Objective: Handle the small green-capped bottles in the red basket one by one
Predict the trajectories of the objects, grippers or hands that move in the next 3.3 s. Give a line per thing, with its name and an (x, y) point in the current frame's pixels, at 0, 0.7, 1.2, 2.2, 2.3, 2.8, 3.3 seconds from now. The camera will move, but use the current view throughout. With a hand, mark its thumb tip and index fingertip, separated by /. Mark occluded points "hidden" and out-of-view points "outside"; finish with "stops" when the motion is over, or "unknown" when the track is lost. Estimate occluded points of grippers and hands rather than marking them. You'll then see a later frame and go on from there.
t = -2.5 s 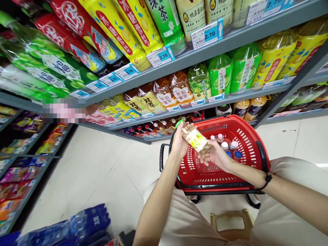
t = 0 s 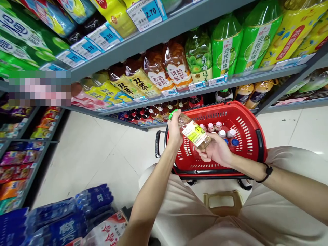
small green-capped glass bottle with yellow label: (192, 131) (192, 134) (193, 134) (195, 136) (195, 136) (195, 137) (194, 152)
left hand: (180, 108)/(178, 116) (181, 107)/(181, 118) (181, 109)/(181, 118) (185, 111)/(184, 121) (184, 110)/(185, 121) (191, 116)/(189, 125) (189, 154)/(185, 151)
right hand: (204, 133)/(199, 145) (205, 142)/(195, 149) (205, 139)/(194, 149) (206, 137)/(195, 152) (205, 138)/(195, 153) (200, 146)/(197, 155) (200, 165)/(205, 158)

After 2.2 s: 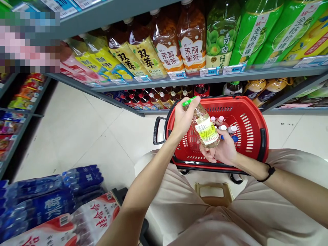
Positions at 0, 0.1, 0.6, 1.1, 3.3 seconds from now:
small green-capped glass bottle with yellow label: (203, 126) (203, 126) (201, 127) (195, 143) (187, 131)
left hand: (200, 95)/(194, 108) (199, 94)/(194, 108) (205, 103)/(198, 114) (193, 144)/(188, 141) (177, 130)/(174, 127)
right hand: (215, 129)/(200, 143) (214, 129)/(200, 144) (208, 137)/(201, 146) (200, 156)/(205, 151) (169, 121)/(173, 127)

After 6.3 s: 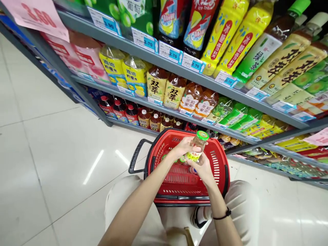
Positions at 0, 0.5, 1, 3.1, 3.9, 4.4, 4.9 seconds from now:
small green-capped glass bottle with yellow label: (196, 148) (205, 148) (218, 149) (202, 148) (203, 144) (205, 145) (200, 145)
left hand: (203, 152)/(205, 144) (204, 162)/(208, 143) (210, 158)/(209, 144) (199, 136)/(196, 137) (197, 134)/(195, 135) (196, 134)/(195, 136) (194, 131)/(195, 133)
right hand: (189, 159)/(193, 151) (194, 158)/(192, 152) (198, 159)/(201, 149) unknown

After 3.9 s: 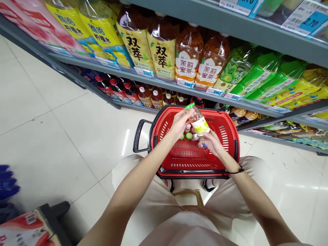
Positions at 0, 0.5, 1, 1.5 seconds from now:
right hand: (204, 132)/(200, 130) (212, 127)/(197, 136) (203, 135)/(198, 132) (199, 138)/(208, 127)

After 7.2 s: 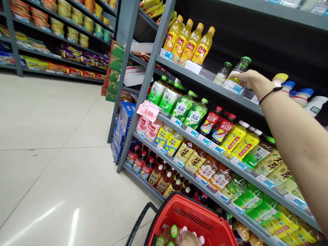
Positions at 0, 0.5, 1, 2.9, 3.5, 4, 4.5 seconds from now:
small green-capped glass bottle with yellow label: hidden (288, 48) hidden outside outside outside outside

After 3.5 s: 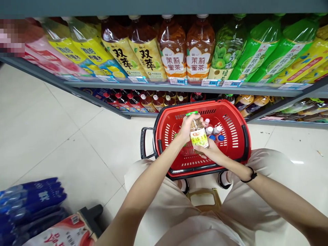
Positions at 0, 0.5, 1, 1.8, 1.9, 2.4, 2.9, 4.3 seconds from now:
small green-capped glass bottle with yellow label: (197, 132) (197, 133) (196, 131) (196, 130) (196, 130) (195, 128) (195, 129) (201, 126)
left hand: (200, 116)/(199, 118) (201, 115)/(199, 120) (199, 114)/(197, 118) (199, 114)/(197, 118) (200, 114)/(197, 118) (198, 109)/(196, 111) (196, 109)/(194, 110) (196, 110)/(193, 120)
right hand: (191, 147)/(195, 143) (191, 146)/(195, 143) (191, 145)/(195, 144) (191, 144)/(194, 144) (191, 145)/(194, 140) (192, 143)/(194, 138) (197, 144)/(194, 142) (204, 138)/(209, 124)

